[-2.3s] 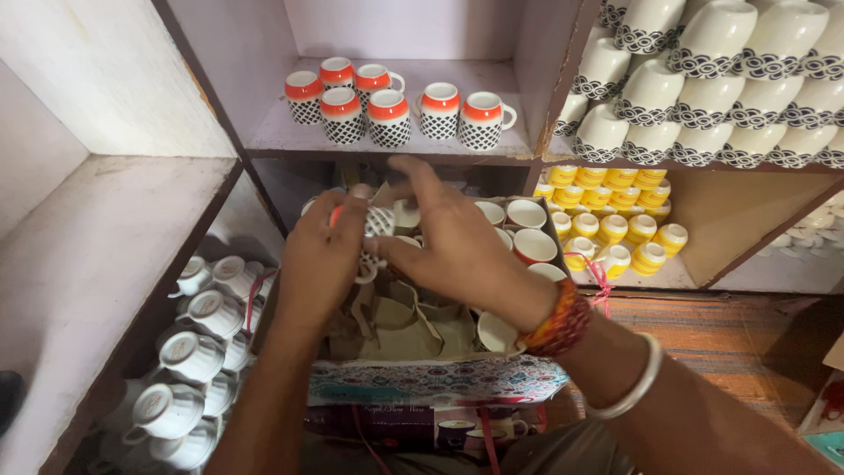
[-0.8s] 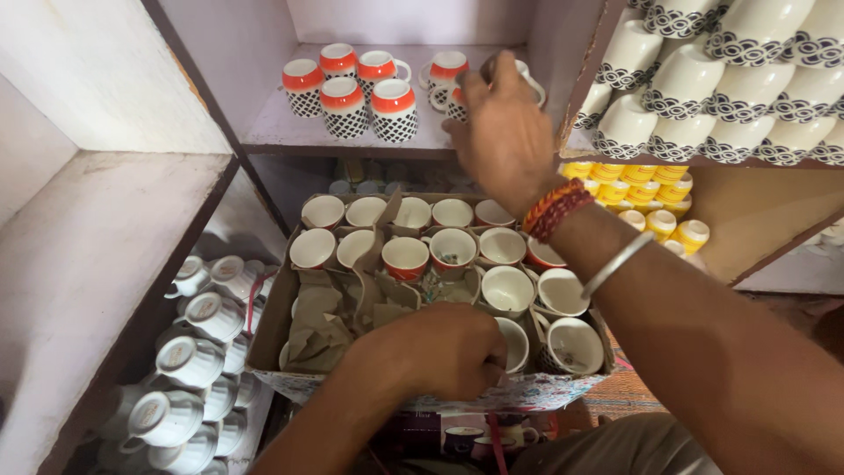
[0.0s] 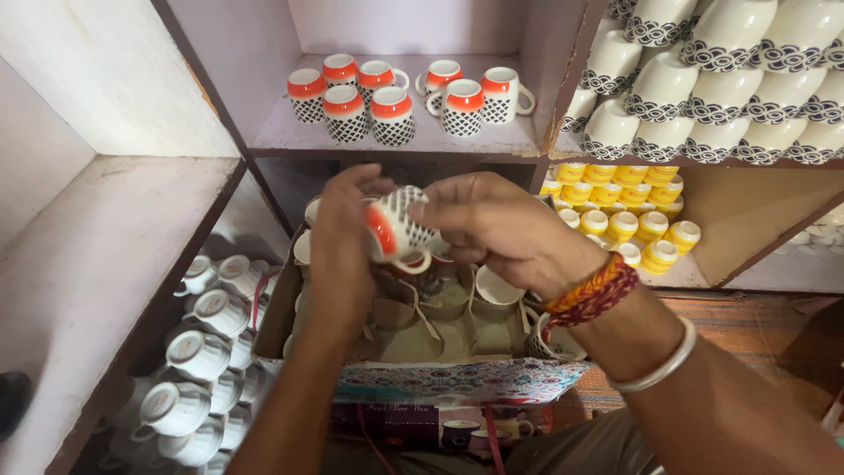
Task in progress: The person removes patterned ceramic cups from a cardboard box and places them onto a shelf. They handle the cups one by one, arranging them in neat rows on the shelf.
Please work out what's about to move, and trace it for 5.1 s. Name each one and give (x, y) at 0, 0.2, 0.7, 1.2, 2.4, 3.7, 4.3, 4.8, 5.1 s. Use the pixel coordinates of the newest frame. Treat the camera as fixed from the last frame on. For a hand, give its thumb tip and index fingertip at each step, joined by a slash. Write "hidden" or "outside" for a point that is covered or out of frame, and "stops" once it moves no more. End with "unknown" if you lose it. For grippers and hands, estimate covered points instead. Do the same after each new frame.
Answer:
orange-banded checkered cup: (400, 224) (394, 235) (402, 242) (396, 239) (481, 129) (491, 111) stops
orange-banded checkered cup: (558, 339) (558, 339) (558, 339) (558, 339) (558, 339) (479, 266) (435, 237) (420, 225) (393, 234)
left hand: (337, 179)/(370, 174) (386, 217)/(386, 196) (398, 231)/(388, 215) (391, 230)/(380, 211) (435, 207)/(433, 204) (445, 238)/(468, 248) (447, 250)/(419, 212) (424, 247)/(389, 204) (369, 194)/(385, 205)
right hand: (419, 216)/(413, 222) (409, 207)/(399, 226) (406, 215)/(397, 232) (414, 207)/(405, 231) (470, 155)/(494, 105) (442, 170)/(440, 190) (445, 192)/(442, 210) (435, 210)/(423, 233) (394, 252)/(415, 232)

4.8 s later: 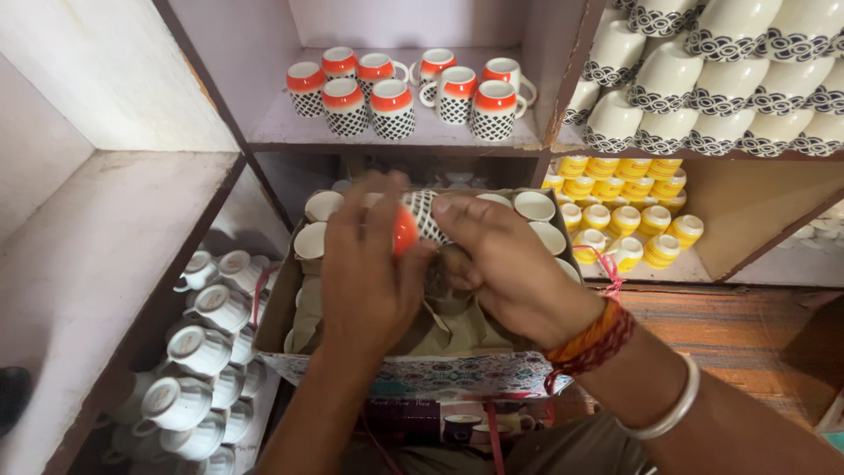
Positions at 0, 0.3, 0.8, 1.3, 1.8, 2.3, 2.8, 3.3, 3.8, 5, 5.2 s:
orange-banded checkered cup: (419, 222) (393, 231) (412, 201) (434, 126) (432, 115) (436, 106) stops
orange-banded checkered cup: (501, 284) (501, 284) (501, 284) (501, 284) (503, 285) (492, 273) (422, 240) (385, 229) (372, 226) (275, 105) (275, 109)
orange-banded checkered cup: (566, 272) (566, 272) (566, 272) (566, 272) (566, 272) (566, 272) (566, 272) (566, 272) (566, 272) (529, 286) (527, 288)
left hand: (424, 243)/(389, 201) (370, 191)/(385, 203) (429, 206)/(383, 156) (416, 212)/(416, 212) (501, 300)/(488, 306) (500, 293)/(498, 272) (372, 187)/(401, 190) (347, 193)/(369, 194) (335, 182)/(386, 210) (302, 124)/(256, 99) (302, 127)/(239, 89)
right hand: (435, 207)/(423, 231) (394, 249)/(415, 229) (427, 239)/(408, 176) (435, 147)/(451, 112) (437, 134)/(441, 87) (404, 171)/(412, 143) (439, 217)/(432, 230) (399, 273)/(415, 269) (395, 264)/(387, 243) (552, 296)/(548, 282) (544, 314)/(541, 293)

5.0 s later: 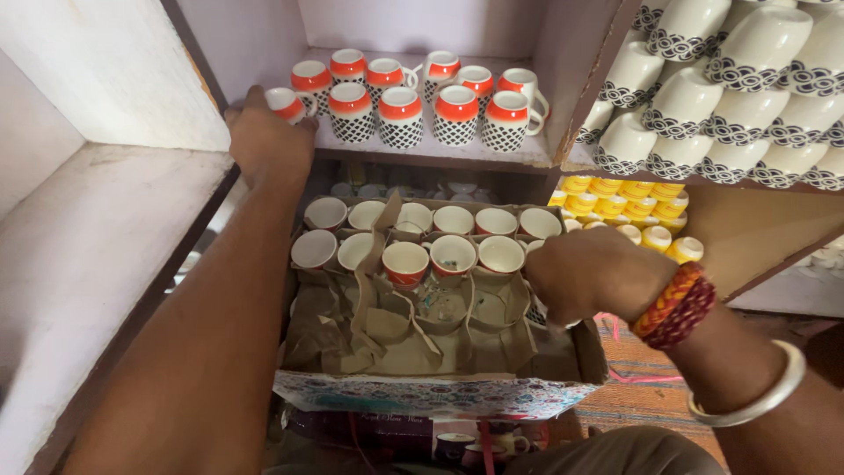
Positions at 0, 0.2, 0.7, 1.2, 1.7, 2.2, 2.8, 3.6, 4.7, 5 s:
orange-banded checkered cup: (541, 306) (539, 308) (534, 292) (435, 247) (454, 271) (427, 232) (500, 139) (497, 131) stops
brown cardboard divider: (415, 315) (415, 315) (415, 315) (415, 315) (415, 315) (415, 315) (415, 315) (409, 333) (414, 252) (397, 267)
left hand: (312, 129)/(266, 101) (312, 131)/(250, 90) (406, 197)/(387, 175) (382, 200)/(414, 212) (480, 288)/(444, 222) (441, 229)/(400, 201) (397, 253)/(376, 258) (399, 310)/(359, 280) (356, 199)/(362, 185) (349, 165)/(387, 197)
right hand: (563, 316)/(559, 302) (554, 334)/(551, 312) (506, 249)/(512, 255) (425, 266)/(411, 269) (495, 209)/(478, 252) (451, 283)/(428, 204) (486, 164)/(525, 122) (470, 354)/(458, 312) (491, 212)/(479, 201) (424, 253)/(392, 155)

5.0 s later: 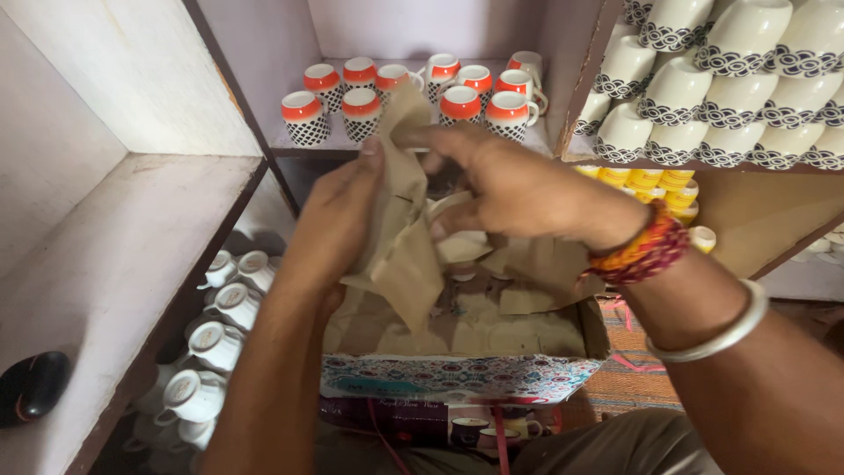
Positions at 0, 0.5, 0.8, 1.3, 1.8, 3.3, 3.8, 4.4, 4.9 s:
brown cardboard divider: (411, 231) (489, 250) (663, 338) (645, 305) stops
flat brown cardboard sheet: (462, 330) (462, 330) (462, 330) (427, 335) (436, 330) (447, 276) (456, 296) (445, 316) (445, 316)
orange striped footed cup: hidden hidden hidden hidden hidden (461, 327) (455, 344) hidden hidden
left hand: (368, 155)/(403, 185) (337, 140)/(348, 172) (361, 178)/(366, 199) (408, 302)/(408, 301) (418, 349)/(434, 308) (413, 259)/(407, 258) (414, 322)/(418, 317) (414, 206)/(413, 207) (414, 150)/(402, 89)
right hand: (438, 235)/(407, 145) (560, 202)/(533, 192) (581, 257)/(620, 213) (466, 352)/(470, 330) (462, 335)/(455, 309) (484, 324)/(470, 321) (492, 357)/(475, 358) (464, 241)/(445, 229) (441, 178)/(430, 156)

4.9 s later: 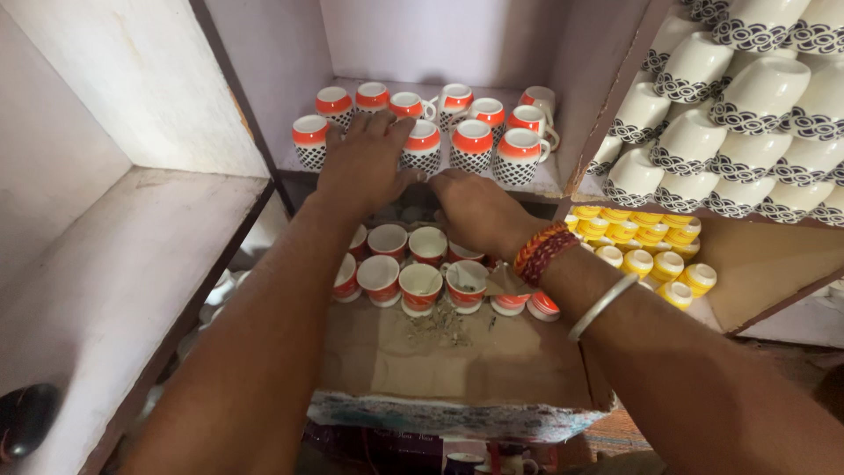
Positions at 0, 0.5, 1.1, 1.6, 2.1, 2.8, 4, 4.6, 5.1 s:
orange-banded checkered cup: (471, 146) (471, 146) (471, 146) (471, 146) (471, 146) (471, 146) (452, 143) (279, 186) (183, 190)
orange-banded checkered cup: (313, 141) (313, 141) (313, 141) (313, 141) (313, 141) (313, 141) (297, 192) (184, 183) (165, 196)
orange-banded checkered cup: (518, 157) (518, 157) (518, 157) (518, 157) (518, 157) (518, 157) (493, 165) hidden hidden
orange-banded checkered cup: (369, 142) (370, 139) (299, 164) hidden hidden (95, 198) stops
orange-banded checkered cup: (421, 148) (426, 141) (354, 155) (186, 182) (157, 186) (163, 166) stops
left hand: (418, 181)/(408, 120) (433, 165)/(432, 107) (372, 183)/(334, 135) (227, 202)/(149, 176) (188, 204)/(119, 175) (270, 134)/(266, 128) (322, 202)/(284, 163) (218, 208)/(168, 196) (167, 183)/(146, 184)
right hand: (445, 213)/(434, 189) (456, 211)/(435, 186) (449, 210)/(436, 191) (443, 221)/(432, 194) (445, 220)/(432, 191) (431, 197)/(430, 193) (467, 150)/(453, 108) (311, 202)/(272, 139) (207, 178)/(173, 147)

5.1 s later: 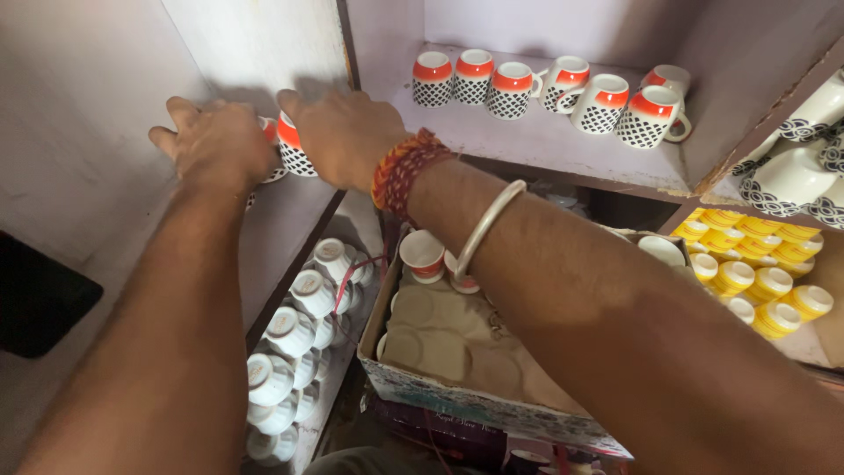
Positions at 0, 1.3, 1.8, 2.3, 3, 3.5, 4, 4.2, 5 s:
orange-banded checkered cup: (649, 117) (649, 117) (645, 122) (642, 127) (654, 143) (650, 149) (649, 152) (598, 168) (349, 198)
orange-banded checkered cup: (295, 145) (265, 136) (292, 153) stops
orange-banded checkered cup: (268, 149) (206, 214) (181, 208) stops
orange-banded checkered cup: (510, 90) (510, 90) (510, 90) (520, 93) (531, 127) (523, 132) (478, 150) (408, 179) hidden
orange-banded checkered cup: (566, 83) (566, 83) (566, 83) (566, 83) (582, 93) (573, 89) (530, 79) (450, 100) (292, 190)
orange-banded checkered cup: (600, 104) (600, 104) (600, 106) (599, 107) (604, 123) (598, 128) (599, 131) (545, 147) (314, 142)
left hand: (272, 136)/(252, 135) (245, 167)/(227, 153) (498, 91)/(483, 70) (530, 113)/(538, 46) (544, 105)/(566, 64) (552, 105)/(574, 58) (516, 106)/(519, 35) (434, 130)/(425, 55) (284, 213)/(274, 139)
right hand: (320, 136)/(290, 100) (274, 162)/(257, 100) (599, 77)/(599, 56) (621, 130)/(603, 72) (615, 138)/(595, 91) (625, 130)/(606, 93) (619, 139)/(601, 95) (567, 164)/(537, 107) (321, 164)/(334, 121)

